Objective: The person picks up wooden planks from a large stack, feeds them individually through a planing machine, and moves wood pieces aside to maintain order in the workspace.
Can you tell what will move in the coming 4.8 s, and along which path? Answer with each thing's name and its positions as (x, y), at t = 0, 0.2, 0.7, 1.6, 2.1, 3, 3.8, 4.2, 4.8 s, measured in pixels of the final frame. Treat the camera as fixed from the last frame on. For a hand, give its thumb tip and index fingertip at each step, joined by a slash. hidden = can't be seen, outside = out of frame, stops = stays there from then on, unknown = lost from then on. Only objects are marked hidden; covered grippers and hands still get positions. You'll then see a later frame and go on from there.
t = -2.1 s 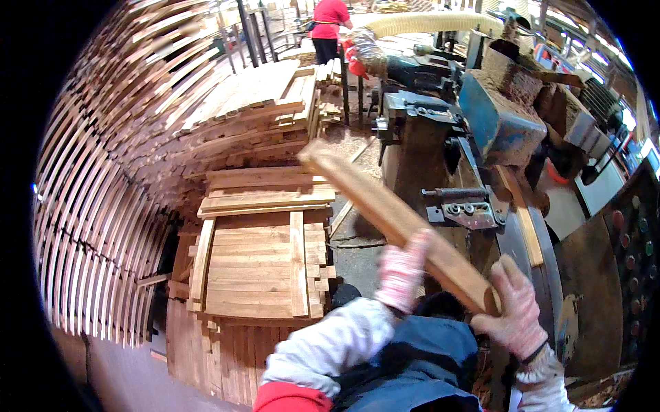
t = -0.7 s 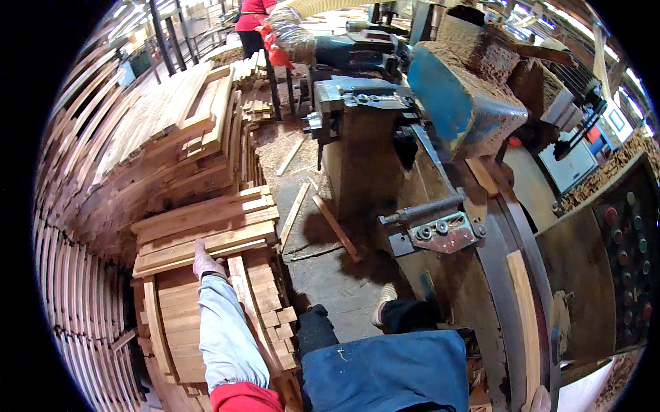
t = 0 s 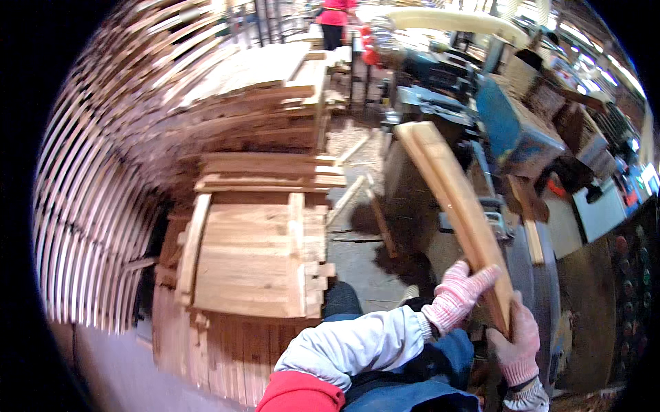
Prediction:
wooden plank: (454, 216) (530, 305) (532, 242) hidden hidden hidden hidden hidden hidden
wooden plank: (469, 211) (539, 304) (588, 209) (531, 233) (535, 216) hidden hidden hidden hidden
wooden plank: (268, 187) (268, 187) (268, 187) (278, 213) (518, 251) (527, 222) hidden hidden hidden
wooden plank: (270, 180) (270, 180) (270, 180) (284, 203) (527, 247) (544, 229) (540, 227) (528, 199) hidden
wooden plank: hidden hidden hidden (279, 171) (279, 171) (261, 193) (382, 206) (528, 299) (560, 201)
wooden plank: hidden hidden hidden (281, 164) (281, 164) (265, 184) (400, 199) (539, 298) (568, 199)
wooden plank: hidden hidden hidden hidden hidden hidden (286, 185) (286, 185) (273, 187)
left hand: (486, 265)/(477, 262) (447, 234)/(450, 230) (270, 202)/(272, 205) (272, 200)/(273, 207) (452, 220)/(452, 219) (256, 173)/(255, 184) (402, 200)/(386, 200) (505, 290)/(497, 264) (268, 191)/(279, 176)
right hand: (493, 337)/(517, 300) (518, 399)/(542, 374) (559, 298)/(570, 288) (538, 313)/(544, 294) (517, 358)/(541, 330) (538, 331)/(554, 308) (518, 277)/(530, 250) (520, 394)/(548, 366) (551, 297)/(574, 277)

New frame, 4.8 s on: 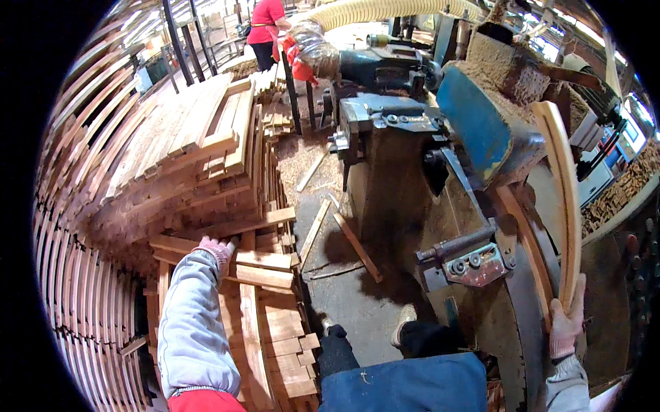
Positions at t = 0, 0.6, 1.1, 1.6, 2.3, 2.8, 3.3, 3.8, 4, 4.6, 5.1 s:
wooden plank: (558, 204) (543, 335) (524, 237) (509, 201) hidden hidden hidden hidden hidden hidden hidden
wooden plank: (568, 201) (560, 330) (554, 183) (561, 340) (536, 252) hidden hidden hidden hidden hidden hidden
wooden plank: (222, 269) (221, 292) (210, 333) (338, 333) (507, 348) (545, 301) hidden hidden hidden hidden hidden
wooden plank: (222, 253) (220, 282) (209, 298) (306, 296) (475, 273) (558, 271) (534, 242) (542, 287) (524, 241) (510, 207) hidden
wooden plank: hidden hidden hidden hidden hidden (237, 285) (249, 379) (272, 350) (280, 343) (538, 341) (529, 244)
wooden plank: (251, 314) (251, 314) (251, 314) (251, 314) (251, 314) (238, 279) (251, 373) (283, 344) (292, 337) (553, 338) (565, 179)
wooden plank: (235, 225) (235, 225) (235, 225) (235, 225) (235, 225) (235, 225) (235, 225) (235, 225) (235, 225) (235, 225) (221, 249)
left hand: (221, 268)/(228, 244) (216, 295)/(214, 277) (219, 307)/(225, 290) (329, 320)/(335, 306) (502, 334)/(520, 315) (250, 328)/(217, 297) (270, 411)/(262, 396) (293, 365)/(304, 351) (326, 364)/(325, 346) (312, 280)/(292, 249) (212, 247)/(211, 239)
right hand: (560, 306)/(581, 278) (548, 408)/(567, 388) (544, 290)/(564, 262) (545, 409)/(552, 396) (523, 385)/(544, 355) (553, 371)/(569, 353) (550, 349)/(566, 329) (552, 367)/(561, 354) (544, 317)/(550, 301) outside/(557, 400) (565, 296)/(581, 272)

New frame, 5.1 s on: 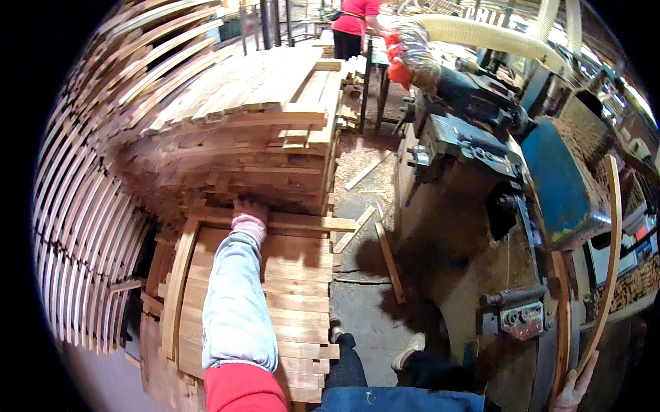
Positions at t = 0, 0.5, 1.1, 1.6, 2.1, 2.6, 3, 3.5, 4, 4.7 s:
wooden plank: (612, 266) (559, 341) (563, 316) (587, 337) hidden hidden hidden hidden hidden hidden
wooden plank: (270, 220) (193, 243) (258, 376) (561, 396) (571, 387) hidden hidden hidden hidden hidden
wooden plank: hidden (189, 248) (271, 345) (552, 356) (594, 351) (546, 365) (547, 396) hidden hidden hidden
wooden plank: (176, 288) (188, 254) (274, 369) (575, 369) (611, 359) (581, 368) (592, 388) (600, 319) (578, 382) (585, 343)
wooden plank: hidden hidden hidden hidden hidden hidden hidden hidden (231, 366) (543, 390)
left hand: (260, 214)/(261, 205) (191, 291)/(168, 271) (288, 363)/(283, 347) outside/(543, 385) (269, 366)/(252, 352) (289, 351)/(271, 342) (300, 344)/(284, 333) (284, 335)/(270, 327) (220, 356)/(228, 349) outside/(520, 402)
right hand: (575, 371)/(595, 353) outside (559, 364)/(569, 348) outside outside outside outside (535, 406)/(563, 387) outside outside

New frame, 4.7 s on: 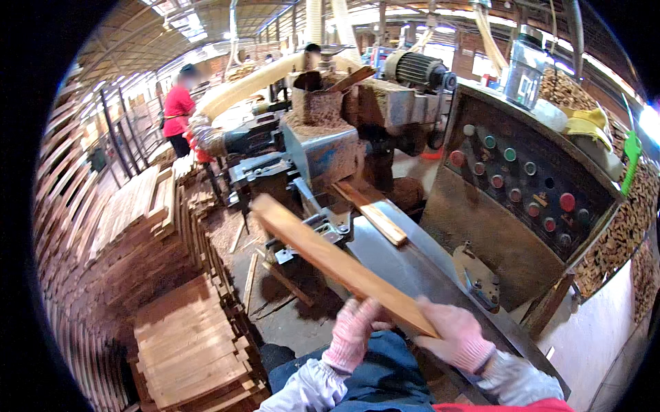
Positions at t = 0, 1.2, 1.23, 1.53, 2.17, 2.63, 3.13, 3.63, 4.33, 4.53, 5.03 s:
wooden plank: (342, 265) (421, 255) (424, 258) (413, 246) (365, 204) (365, 204) hidden hidden hidden hidden hidden
wooden plank: hidden hidden hidden hidden (352, 275) (402, 247) (396, 220) hidden hidden hidden hidden
wooden plank: hidden hidden hidden hidden (357, 267) (415, 211) (384, 222) (388, 235) (361, 196) (361, 196) hidden
wooden plank: hidden hidden hidden hidden hidden hidden hidden hidden (422, 292) (424, 280) (379, 214)
wooden plank: hidden hidden hidden hidden hidden hidden hidden hidden (428, 284) (432, 270) (377, 157)
left hand: (368, 300)/(369, 291) (217, 386)/(203, 384) (215, 384)/(202, 383) (197, 389)/(199, 388) (354, 302)/(363, 295) (225, 373)/(234, 378) (222, 381)/(209, 378) (210, 383)/(210, 381) (358, 317)/(359, 308) (275, 343)/(278, 342) (218, 369)/(226, 373)
right hand: (422, 346)/(425, 305) (462, 342)/(470, 314) (469, 351)/(476, 326) (455, 318)/(448, 308) (421, 346)/(428, 307) (452, 310)/(467, 278) (430, 303)/(439, 272) (441, 295)/(434, 284) (473, 364)/(483, 327) (481, 347)/(489, 318) (420, 245)/(424, 223)

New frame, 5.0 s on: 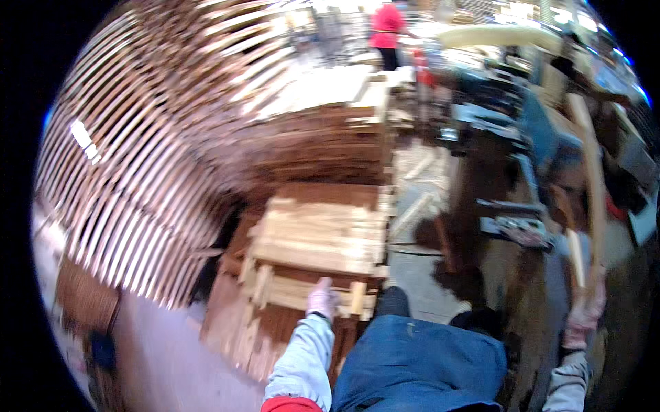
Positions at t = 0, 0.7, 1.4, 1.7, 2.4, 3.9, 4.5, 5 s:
wooden plank: (593, 185) (569, 255) (573, 215) (573, 215) hidden hidden hidden hidden
wooden plank: hidden (302, 280) (561, 349) (571, 297) (566, 222) hidden hidden hidden
wooden plank: hidden (311, 276) (572, 360) (600, 292) (561, 355) hidden hidden hidden
wooden plank: hidden hidden hidden hidden hidden (572, 282) (568, 216) hidden
wooden plank: hidden hidden hidden hidden hidden (609, 261) (563, 307) (570, 246)
left hand: (329, 279)/(332, 286) (308, 280)/(313, 281) (483, 323)/(482, 315) (360, 295)/(362, 300) (307, 246)/(310, 250) (362, 286)/(370, 288) (322, 246)/(329, 245) (339, 268)/(345, 270)
right hand: (582, 296)/(598, 279) (567, 339)/(571, 326) outside (558, 384)/(590, 364) outside (562, 366)/(592, 349) (543, 402)/(562, 383) (570, 317)/(574, 302)

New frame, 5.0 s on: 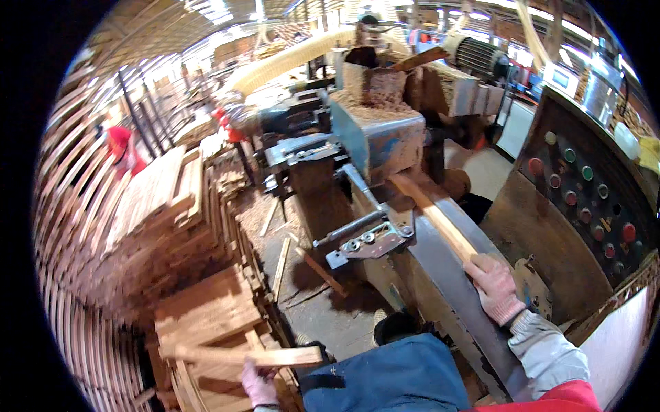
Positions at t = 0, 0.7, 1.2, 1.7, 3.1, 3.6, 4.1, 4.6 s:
wooden plank: (435, 218) (413, 190) hidden hidden hidden hidden hidden hidden
wooden plank: (242, 359) (488, 302) (435, 218) (417, 195) hidden hidden hidden hidden
wooden plank: (242, 353) (506, 293) (452, 154) (486, 295) hidden hidden hidden hidden
wooden plank: hidden hidden hidden hidden (451, 229) (428, 200) hidden hidden
wooden plank: hidden hidden hidden hidden (481, 187) (486, 252) (442, 221) hidden
wooden plank: hidden hidden hidden hidden (199, 332) (212, 328) (226, 329) (422, 281)
wooden plank: hidden hidden hidden hidden (195, 324) (209, 320) (222, 323) (418, 278)
left hand: (243, 360)/(250, 359) (358, 337)/(350, 327) (241, 353)/(249, 360) (211, 327)/(218, 325) (293, 357)/(294, 361) (219, 321)/(221, 327) (237, 324)/(242, 325) (430, 309)/(423, 294)
right hand: (475, 279)/(469, 267) (521, 385)/(541, 352) (475, 261)/(494, 228) (525, 381)/(529, 361) (491, 257)/(502, 235) (519, 337)/(526, 315) (496, 291)/(488, 273) (498, 347)/(504, 314)

